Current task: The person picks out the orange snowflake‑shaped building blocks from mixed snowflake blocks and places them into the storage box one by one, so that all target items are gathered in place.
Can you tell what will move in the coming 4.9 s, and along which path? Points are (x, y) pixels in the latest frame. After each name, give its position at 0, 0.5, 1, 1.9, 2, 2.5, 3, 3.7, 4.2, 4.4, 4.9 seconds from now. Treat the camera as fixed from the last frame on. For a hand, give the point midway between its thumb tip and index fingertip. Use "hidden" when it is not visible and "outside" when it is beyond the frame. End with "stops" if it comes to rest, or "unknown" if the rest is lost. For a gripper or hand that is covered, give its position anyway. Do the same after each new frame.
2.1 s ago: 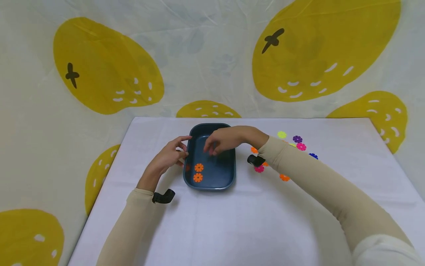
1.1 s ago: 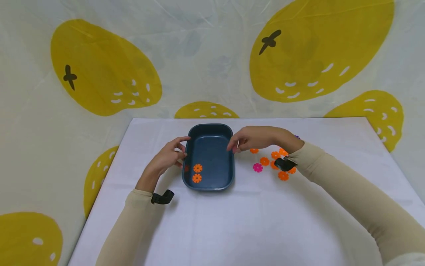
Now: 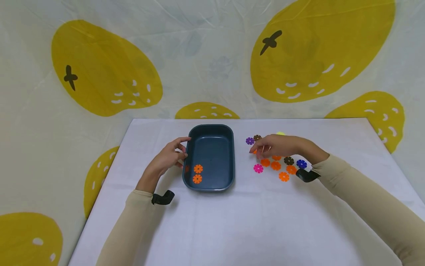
right hand: (261, 156) (267, 159) (271, 161) (270, 163) (271, 163) (269, 164) (270, 164) (271, 163) (270, 164) (269, 164) (268, 159)

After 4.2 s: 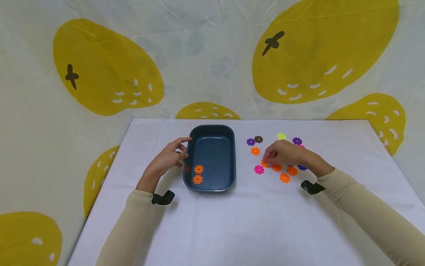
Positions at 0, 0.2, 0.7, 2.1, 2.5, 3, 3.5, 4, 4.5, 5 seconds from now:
orange snowflake block: (265, 163) (264, 163) (262, 161) (251, 147) (246, 146) (239, 144) (231, 144) (225, 144) (220, 145) (214, 147)
right hand: (271, 165) (270, 165) (269, 160) (256, 147) (252, 146) (244, 144) (237, 143) (229, 143) (224, 144) (218, 147)

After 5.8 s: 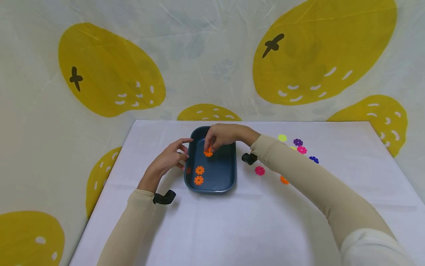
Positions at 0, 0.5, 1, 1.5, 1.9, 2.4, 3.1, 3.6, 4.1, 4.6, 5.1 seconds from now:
orange snowflake block: (209, 152) (205, 154) (204, 157) (199, 160) stops
right hand: (212, 151) (208, 155) (208, 158) (207, 159) (209, 158) (214, 153) (233, 145) (251, 146) (264, 150) (275, 154) (281, 157)

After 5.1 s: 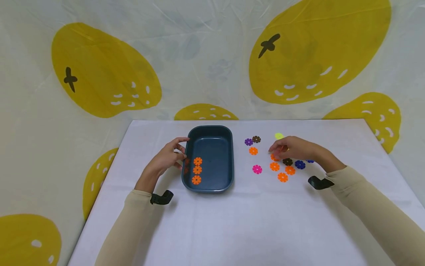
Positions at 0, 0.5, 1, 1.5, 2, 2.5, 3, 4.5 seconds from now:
orange snowflake block: (274, 157) (274, 157) (276, 157) (276, 158) (276, 157) (273, 155) (271, 155) (266, 152)

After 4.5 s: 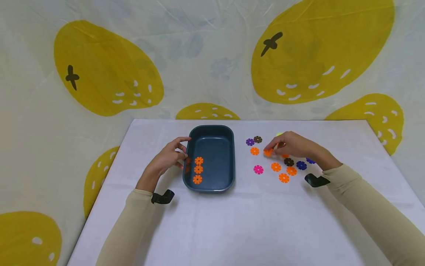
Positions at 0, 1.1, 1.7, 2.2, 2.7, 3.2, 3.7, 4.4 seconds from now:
orange snowflake block: (268, 152) (259, 143) (253, 142) (249, 141) (244, 142) (238, 142) (231, 142) (222, 143)
right hand: (274, 154) (264, 146) (258, 144) (254, 143) (249, 144) (243, 142) (235, 143) (226, 143)

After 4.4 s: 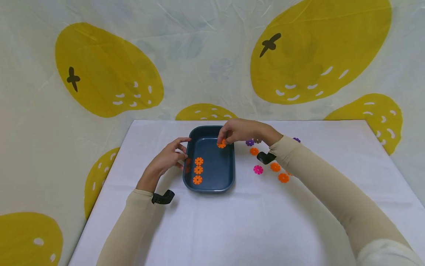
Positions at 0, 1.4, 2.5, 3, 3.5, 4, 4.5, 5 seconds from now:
orange snowflake block: (222, 143) (205, 150) (200, 152) stops
right hand: (226, 143) (211, 149) (206, 153) (207, 149) (216, 145) (232, 144) (245, 145) (254, 148)

